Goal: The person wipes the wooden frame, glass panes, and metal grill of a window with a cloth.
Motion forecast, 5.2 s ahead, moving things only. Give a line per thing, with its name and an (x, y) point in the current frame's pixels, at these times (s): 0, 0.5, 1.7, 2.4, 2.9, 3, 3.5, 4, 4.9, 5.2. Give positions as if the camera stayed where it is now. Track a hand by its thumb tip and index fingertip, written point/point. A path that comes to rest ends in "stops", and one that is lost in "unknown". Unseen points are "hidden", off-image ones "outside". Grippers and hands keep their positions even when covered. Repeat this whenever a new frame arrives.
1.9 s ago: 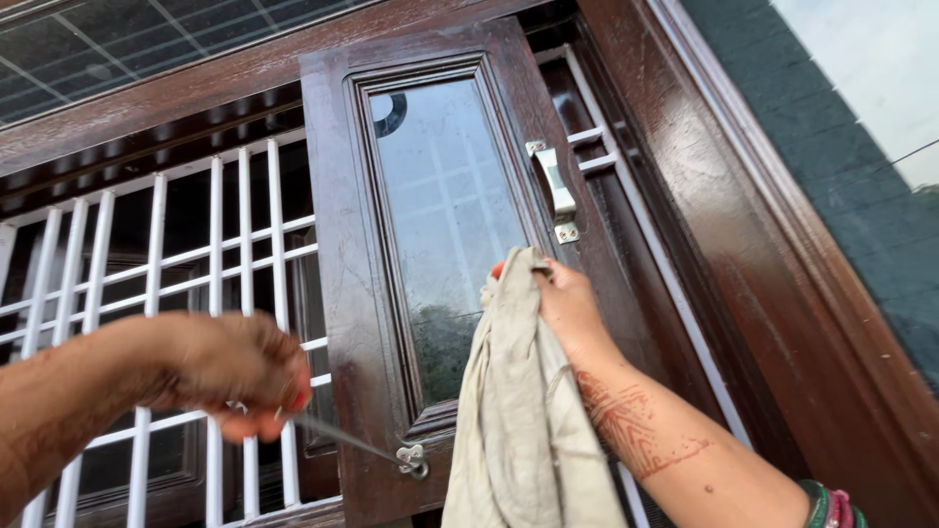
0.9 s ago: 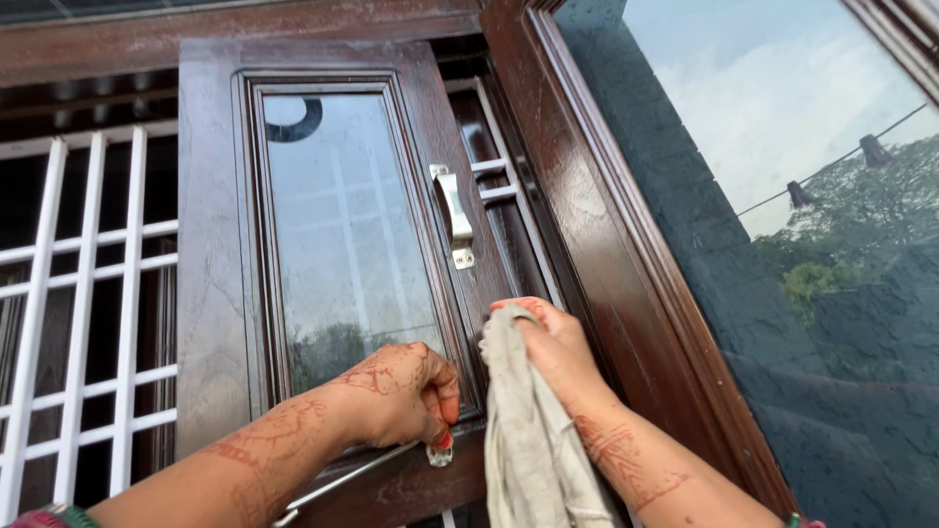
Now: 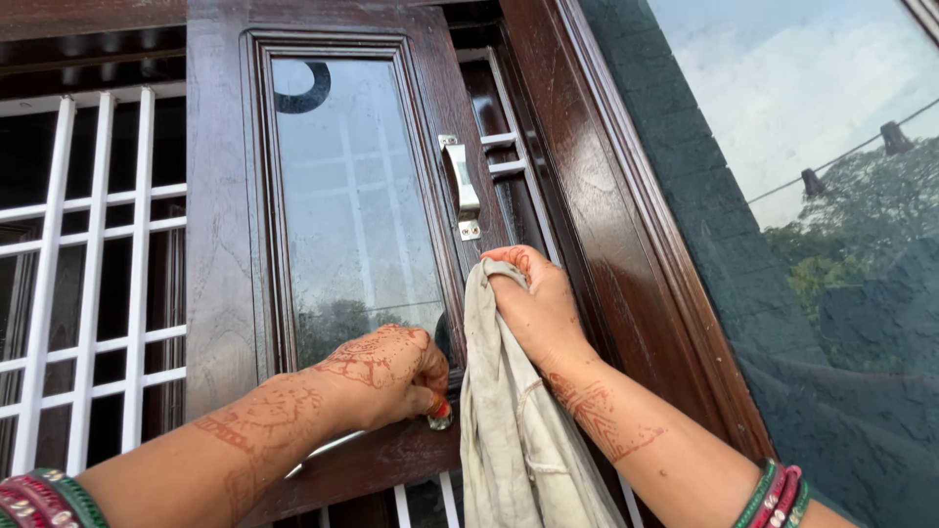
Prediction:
beige cloth: (516, 418) (517, 395) (520, 397) (210, 454) (225, 478) (218, 474) (359, 385) (535, 351) (15, 299) outside
wooden window shutter with glass pane: (352, 227) (351, 230) (351, 231) (335, 228) (326, 233) (326, 236) (326, 210) (350, 219) outside outside
left hand: (439, 415)/(428, 410) (436, 414)/(425, 402) (452, 381)/(441, 370) (265, 234)/(197, 190) (266, 306)/(207, 207) (272, 297)/(214, 193) (366, 243)/(316, 142) (455, 216)/(402, 141) outside unknown
right hand: (494, 273)/(486, 265) (500, 267)/(491, 260) (508, 241)/(521, 212) (166, 264)/(181, 205) (120, 320)/(141, 245) (126, 302)/(145, 235) (413, 233)/(407, 176) (540, 227)/(550, 192) outside outside

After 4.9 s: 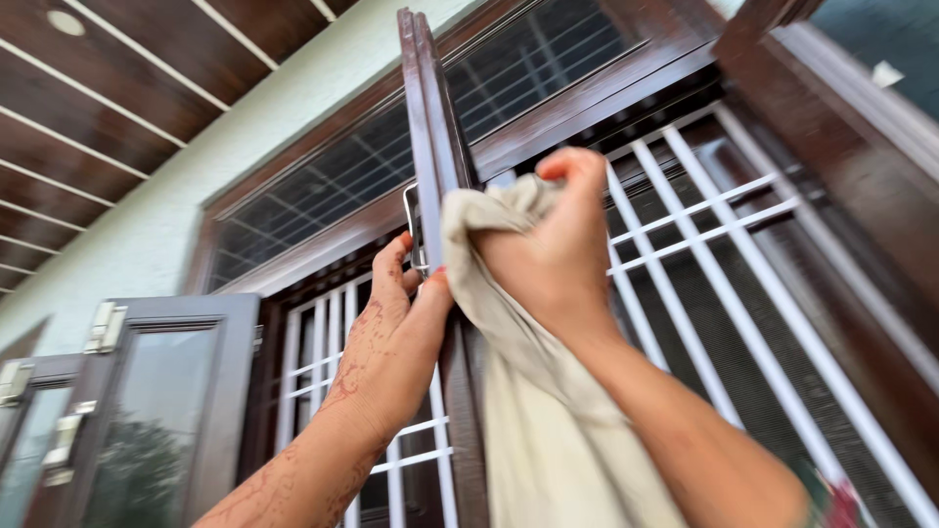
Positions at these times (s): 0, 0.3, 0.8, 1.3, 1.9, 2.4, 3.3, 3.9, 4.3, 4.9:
beige cloth: (550, 389) (384, 454) outside (296, 506) (342, 497) (335, 489) (326, 467) (344, 526) (367, 523) (381, 493)
wooden window shutter with glass pane: (448, 279) (380, 341) (370, 383) (408, 376) (442, 377) (445, 369) (447, 361) stops
left hand: (442, 272)/(397, 242) (234, 295)/(334, 301) (146, 421)/(262, 414) (292, 455)/(211, 408) (330, 441)/(314, 402) (336, 439)/(334, 422) (345, 522)/(327, 468) outside/(357, 493) outside/(390, 476) (418, 502)/(414, 461)
right hand: (476, 209)/(536, 175) (280, 269)/(277, 230) (205, 506)/(191, 471) (247, 396)/(248, 374) (300, 401)/(323, 367) (307, 437)/(337, 406) (302, 488)/(327, 448) (320, 521)/(355, 490) (372, 508)/(411, 469) outside/(425, 488)

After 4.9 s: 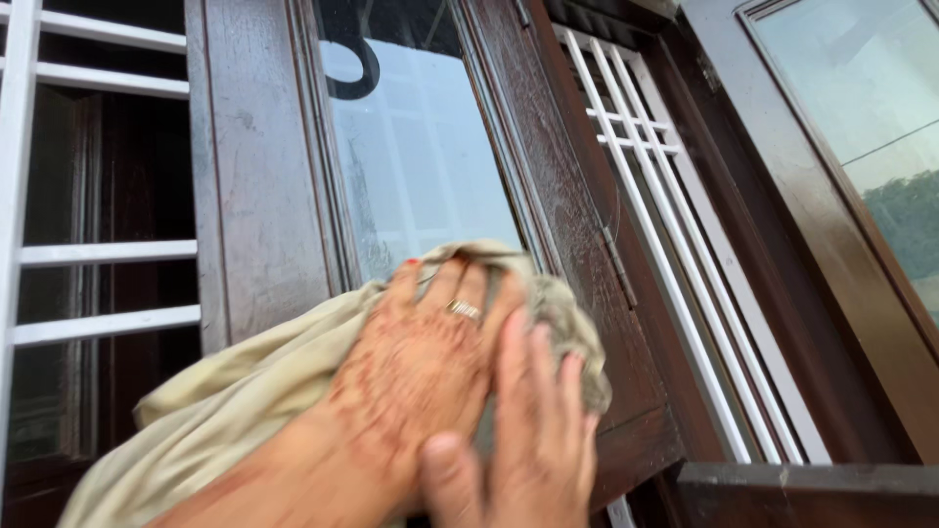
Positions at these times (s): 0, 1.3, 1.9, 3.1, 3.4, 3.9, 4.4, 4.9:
beige cloth: (330, 359) (448, 318) (389, 334) (365, 253) (422, 229) (443, 300) (351, 118) (359, 111)
left hand: (451, 368)/(451, 289) (539, 255)/(522, 153) (380, 400)/(356, 301) (352, 176)/(345, 5) (374, 230)/(398, 98) (406, 382)/(413, 254) (346, 135)/(355, 39) (346, 142)/(337, 54)
right hand: (441, 425)/(528, 327) (557, 215)/(554, 206) (443, 323)/(455, 310) outside (457, 133)/(484, 132) (422, 363)/(458, 262) (356, 120)/(377, 57) (381, 105)/(395, 73)

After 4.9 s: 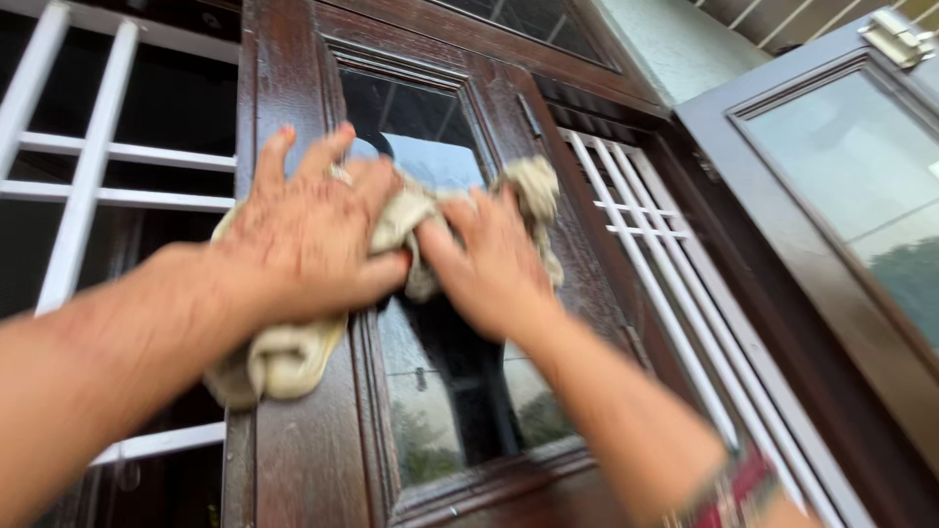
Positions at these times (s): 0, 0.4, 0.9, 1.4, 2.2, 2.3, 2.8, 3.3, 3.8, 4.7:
beige cloth: (403, 235) (560, 424) (525, 293) (498, 191) (518, 271) (520, 271) (453, 134) (395, 124) (410, 51) outside
left hand: (393, 266)/(385, 187) (521, 522)/(523, 385) (541, 427)/(544, 276) (517, 249)/(480, 163) (506, 329)/(501, 227) (504, 331)/(497, 224) (446, 159)/(433, 89) (394, 137)/(373, 80) (407, 50)/(386, 3) (324, 17)/outside
right hand: (425, 229)/(435, 197) (531, 467)/(606, 371) (528, 298)/(591, 253) (501, 190)/(545, 148) (537, 318)/(568, 248) (525, 303)/(566, 238) (456, 144)/(500, 110) (405, 156)/(411, 116) (438, 48)/(435, 38) outside

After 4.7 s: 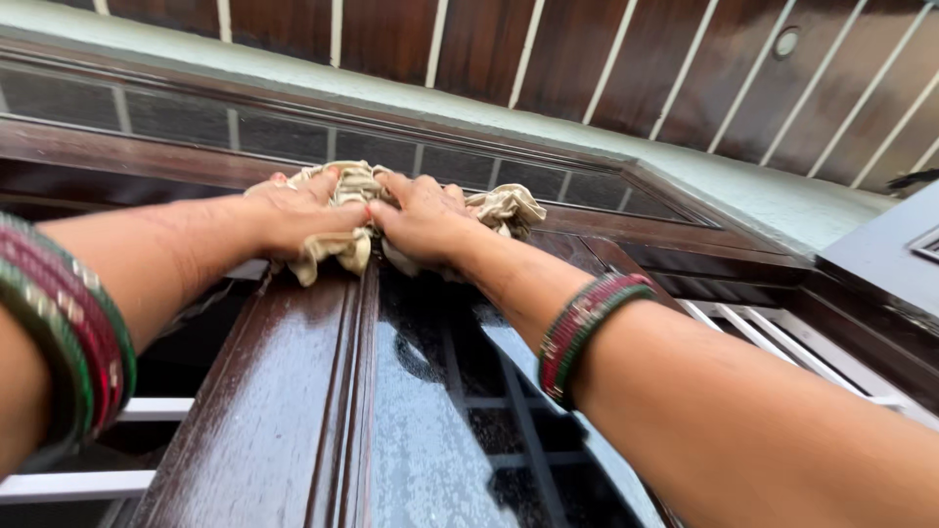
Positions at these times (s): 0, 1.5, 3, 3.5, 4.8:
beige cloth: (359, 213) outside (384, 216) (454, 274) hidden
left hand: (367, 237)/(367, 208) outside/(592, 479) (356, 204)/(338, 168) (436, 334)/(415, 259) unknown
right hand: (371, 210)/(376, 181) outside (385, 220)/(412, 197) (484, 287)/(511, 265) unknown

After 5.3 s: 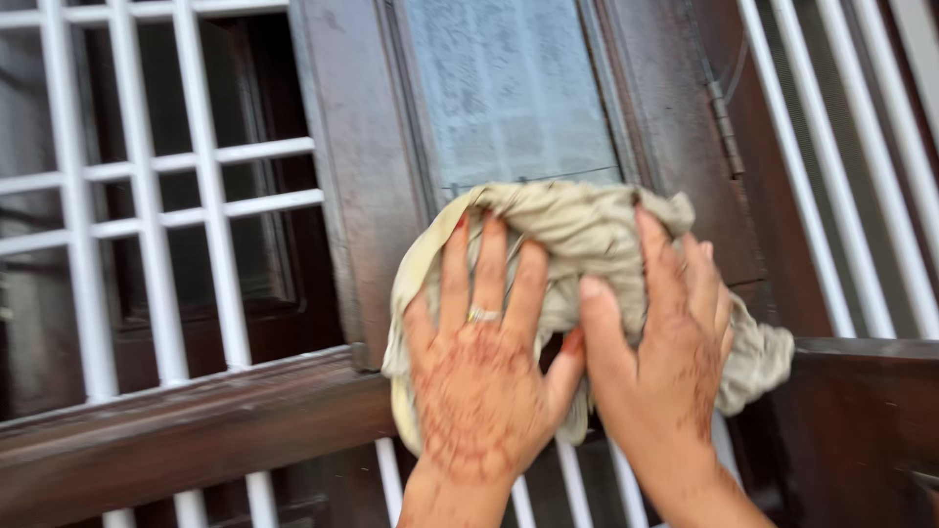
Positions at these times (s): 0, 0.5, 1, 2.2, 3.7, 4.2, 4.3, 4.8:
beige cloth: (572, 279) (287, 341) (128, 403) (105, 434) (589, 105) (649, 177) (648, 195) (449, 293)
left hand: (582, 333)/(532, 245) (269, 398)/(207, 328) (28, 425)/outside (73, 398)/(55, 372) (622, 170)/(561, 41) (684, 324)/(631, 170) (674, 352)/(632, 192) (427, 361)/(415, 287)
right hand: (588, 289)/(643, 215) (234, 379)/(270, 293) outside/(35, 378) (2, 449)/(133, 358) (679, 118)/(652, 80) (717, 222)/(797, 149) (696, 244)/(777, 171) (461, 367)/(506, 315)

